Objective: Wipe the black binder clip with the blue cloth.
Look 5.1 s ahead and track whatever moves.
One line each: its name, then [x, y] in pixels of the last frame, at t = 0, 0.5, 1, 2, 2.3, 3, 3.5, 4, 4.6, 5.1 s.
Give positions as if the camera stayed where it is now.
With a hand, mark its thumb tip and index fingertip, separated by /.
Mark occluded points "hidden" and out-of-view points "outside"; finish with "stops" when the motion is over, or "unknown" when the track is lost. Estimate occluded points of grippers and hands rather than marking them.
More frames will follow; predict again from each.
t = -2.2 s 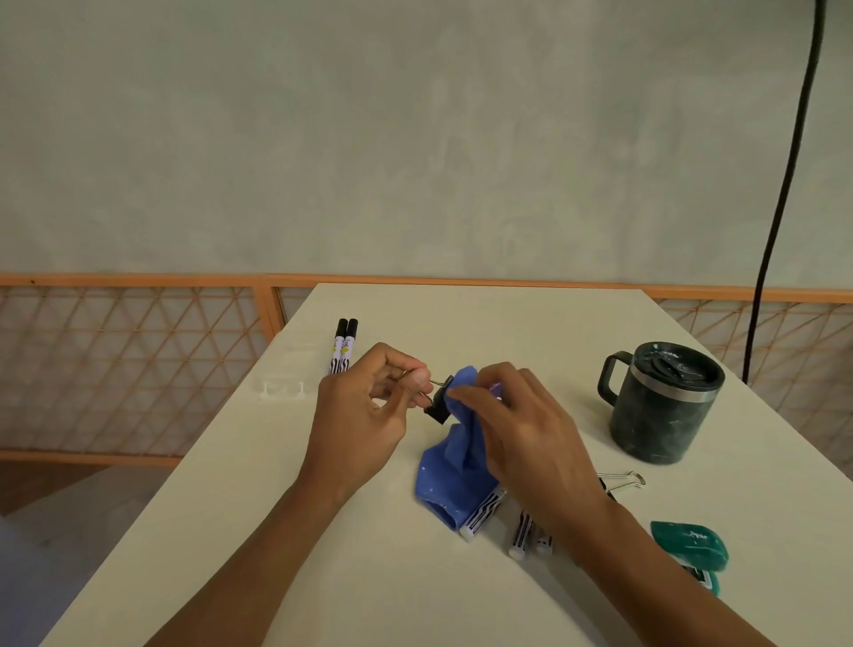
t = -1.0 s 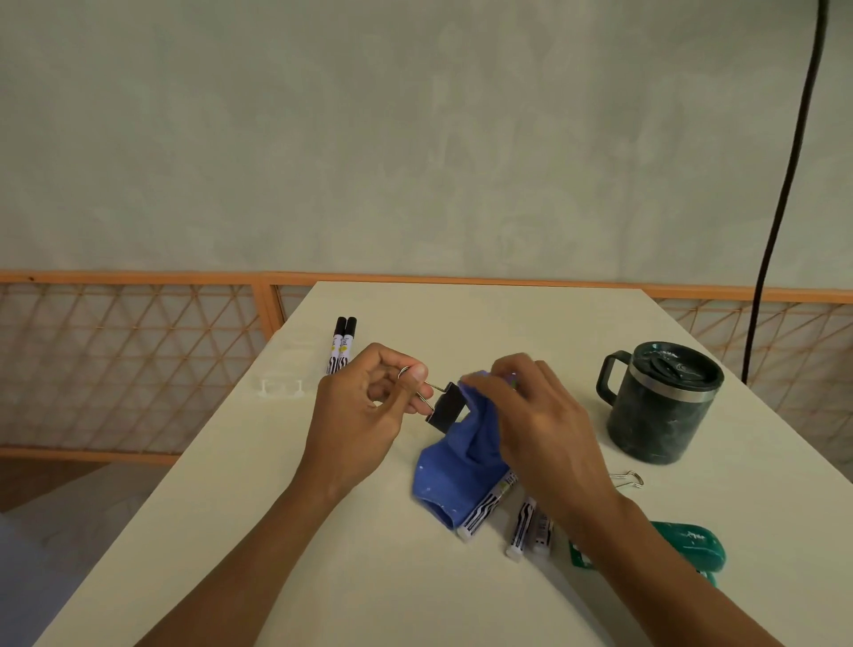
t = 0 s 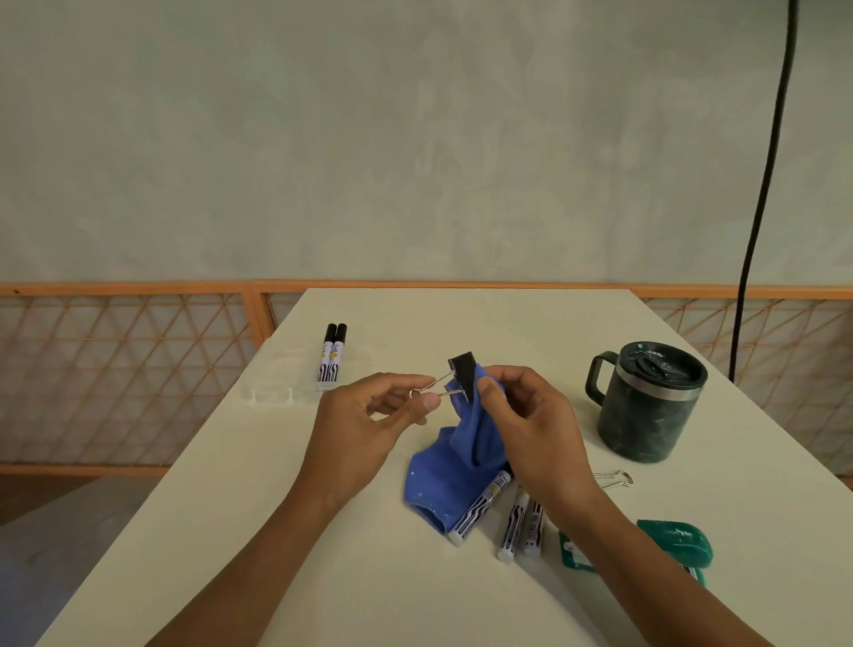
black binder clip: [461, 375] [442, 375] [426, 374] [432, 381] [439, 390] [456, 404] [458, 402] [457, 394] [434, 402] [433, 392]
left hand: [432, 399]/[429, 381] [425, 390]/[425, 388] [415, 383]/[415, 386] [418, 389]/[418, 392] [427, 398]/[427, 400] [428, 411]/[436, 405] [433, 409]/[421, 401] [423, 400]/[416, 389] [387, 377]/[392, 367] [386, 369]/[387, 357]
right hand: [488, 380]/[479, 377] [465, 395]/[466, 379] [466, 401]/[458, 387] [466, 403]/[456, 386] [470, 398]/[458, 377] [477, 391]/[463, 379] [474, 394]/[474, 393] [467, 396]/[475, 380] [485, 409]/[474, 414] [471, 394]/[472, 375]

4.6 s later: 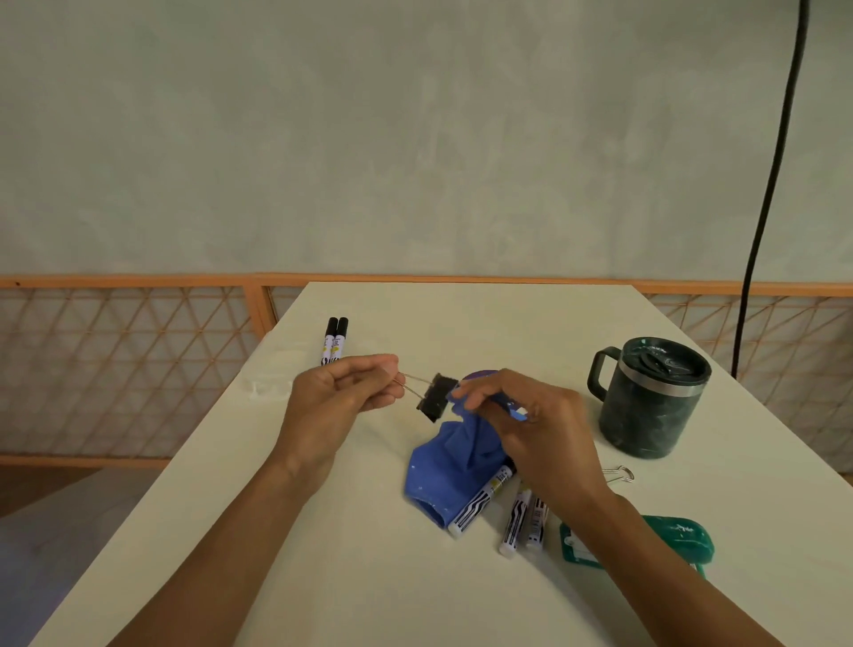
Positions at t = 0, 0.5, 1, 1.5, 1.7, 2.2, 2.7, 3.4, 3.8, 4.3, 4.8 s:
black binder clip: [436, 396] [434, 387] [433, 376] [442, 399] [442, 397] [447, 396] [429, 381] [303, 319] [280, 336] [285, 348] [288, 348]
blue cloth: [457, 458] [457, 455] [455, 455] [449, 462] [448, 462] [450, 462] [450, 457] [449, 461] [444, 462] [441, 457] [439, 457]
left hand: [389, 370]/[394, 361] [388, 363]/[389, 350] [386, 357]/[388, 345] [412, 370]/[414, 356] [411, 368]/[415, 353] [416, 372]/[420, 355] [383, 350]/[387, 341] [275, 297]/[275, 292] [267, 310]/[281, 302] [270, 319]/[282, 312] [272, 321]/[287, 312]
right hand: [486, 403]/[476, 408] [473, 388]/[474, 369] [470, 391]/[464, 376] [468, 393]/[461, 391] [466, 395]/[458, 388] [475, 395]/[466, 399] [470, 386]/[466, 365] [460, 386]/[447, 385] [463, 400]/[452, 392] stops

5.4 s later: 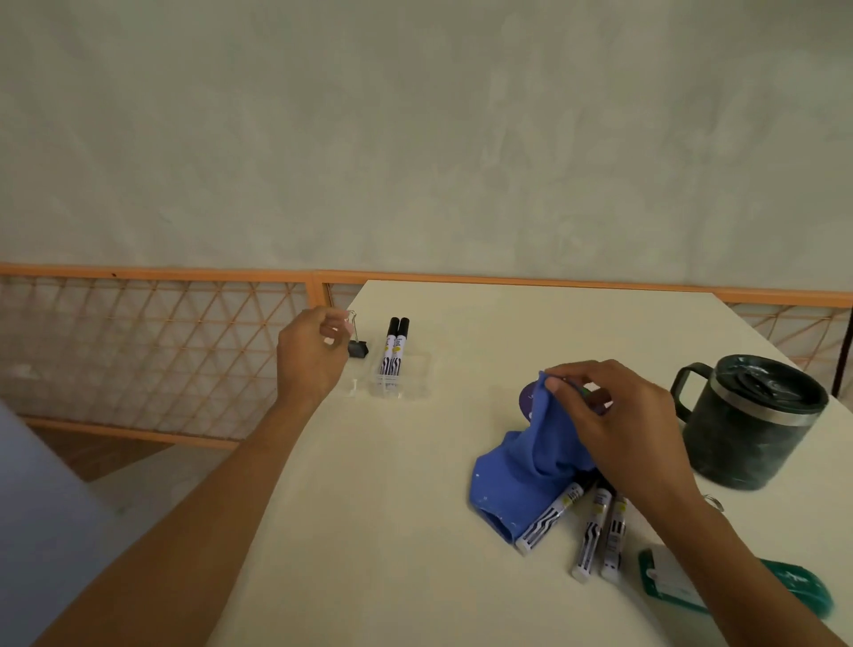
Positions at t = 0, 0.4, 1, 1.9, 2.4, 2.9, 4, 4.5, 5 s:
black binder clip: [713, 504] [713, 504] [678, 513] [578, 405] [534, 423] [518, 399] [506, 397] [509, 391] [534, 393]
blue cloth: [532, 470] [550, 464] [533, 472] [533, 472] [533, 472] [533, 472] [524, 468] [529, 461] [520, 463]
left hand: [341, 331]/[346, 318] [461, 389]/[464, 379] [490, 434]/[494, 414] [466, 400]/[472, 393] [463, 398]/[469, 388] [455, 383]/[459, 379] [446, 383]/[449, 390] [457, 395]/[459, 408] [476, 409]/[471, 415]
right hand: [558, 384]/[551, 373] [603, 368]/[605, 354] [650, 532]/[611, 457] [552, 423]/[571, 372] [520, 449]/[535, 390] [535, 418]/[546, 381] [541, 426]/[548, 426] [565, 399]/[554, 389] [543, 405]/[535, 378]

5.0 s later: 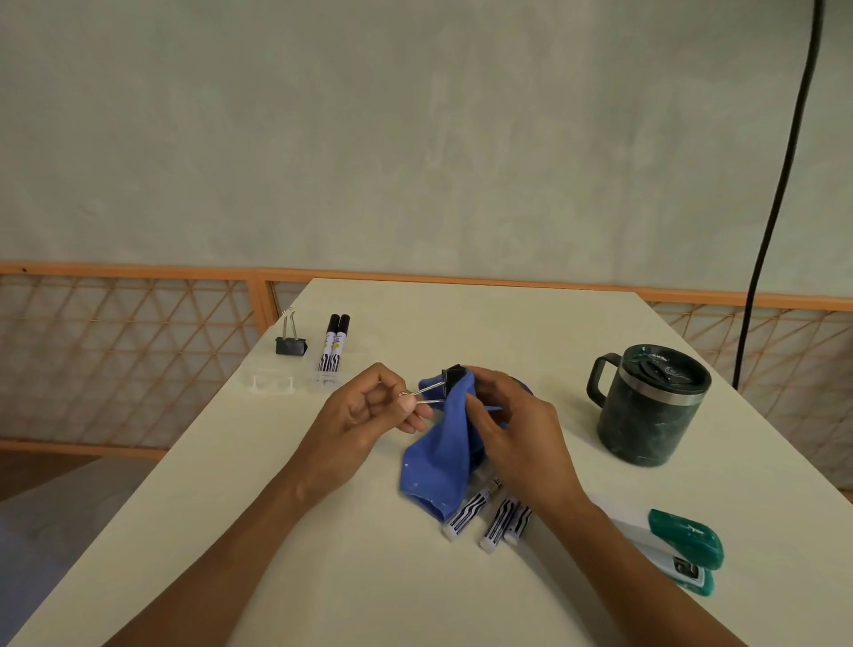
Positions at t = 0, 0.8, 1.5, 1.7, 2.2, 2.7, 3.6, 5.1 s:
black binder clip: [452, 380] [447, 382] [442, 383] [437, 390] [437, 390] [428, 384] [424, 398] [450, 388]
left hand: [406, 401]/[401, 407] [414, 397]/[427, 399] [418, 398]/[414, 397] [413, 394]/[411, 391] [403, 388]/[406, 383] [392, 379]/[395, 376] [390, 391]/[404, 391] [413, 394]/[418, 382]
right hand: [470, 395]/[464, 370] [460, 390]/[446, 379] [454, 398]/[458, 370] [451, 403]/[449, 377] [447, 414]/[453, 369] [467, 394]/[474, 368] [452, 390]/[447, 379] [454, 414]/[453, 362]

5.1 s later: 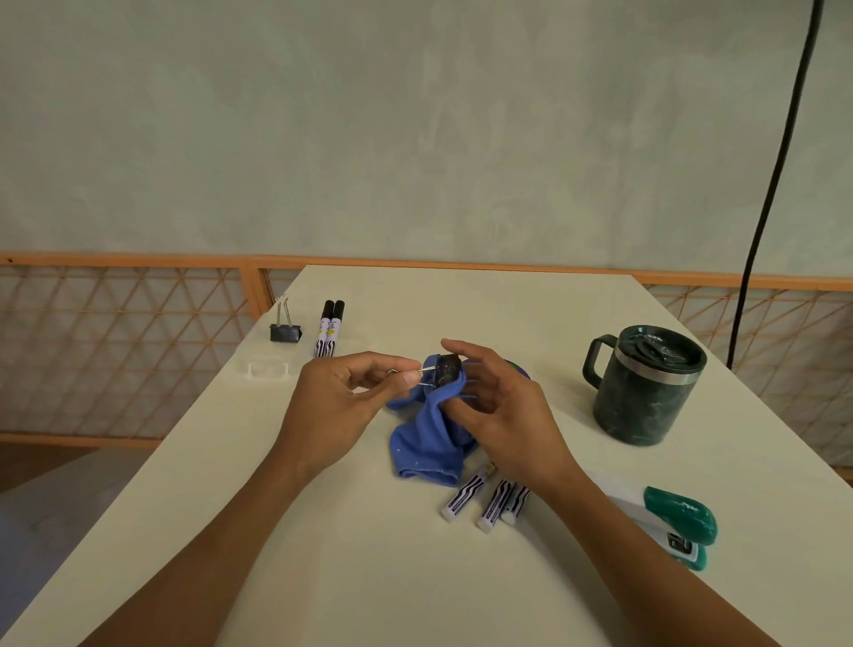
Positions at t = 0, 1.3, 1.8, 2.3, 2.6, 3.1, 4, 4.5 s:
black binder clip: [446, 371] [453, 372] [444, 370] [446, 367] [426, 360] [422, 355] [425, 360] [447, 371]
left hand: [409, 378]/[414, 365] [415, 382]/[422, 371] [404, 374]/[407, 362] [404, 376]/[408, 363] [393, 362]/[395, 347] [393, 365]/[397, 355] [389, 362]/[393, 354] [414, 375]/[416, 366]
right hand: [450, 397]/[449, 345] [452, 391]/[467, 352] [449, 402]/[459, 346] [454, 392]/[463, 350] [467, 375]/[484, 319] [444, 386]/[482, 314] [476, 376]/[474, 331] [468, 391]/[457, 367]

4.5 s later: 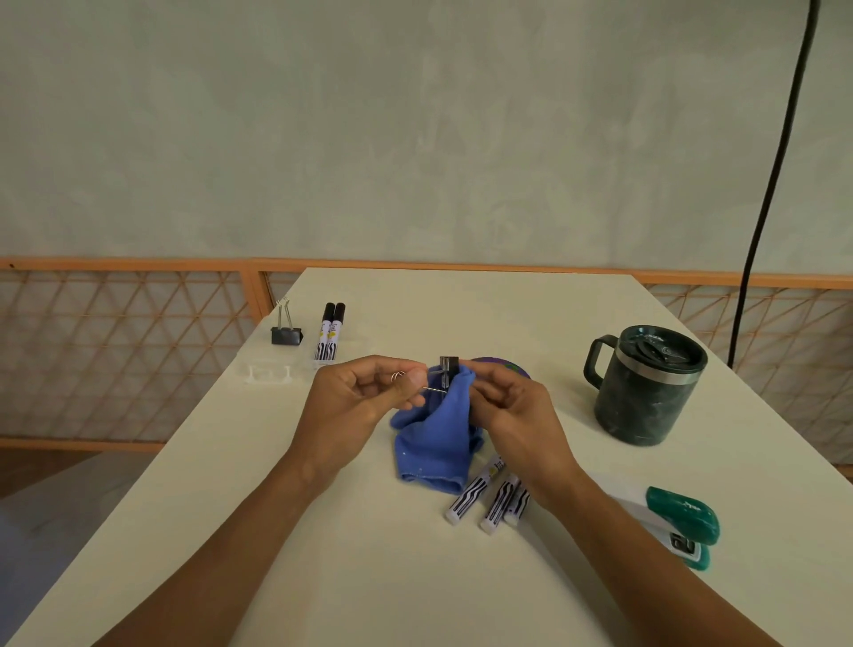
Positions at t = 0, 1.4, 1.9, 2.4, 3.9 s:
left hand: [416, 377]/[418, 368] [429, 390]/[438, 382] [415, 374]/[419, 367] [410, 374]/[410, 367] [401, 366]/[407, 359]
right hand: [470, 392]/[458, 369] [468, 382]/[455, 369] [461, 386]/[453, 355] [448, 399]/[449, 351] [454, 390]/[459, 352]

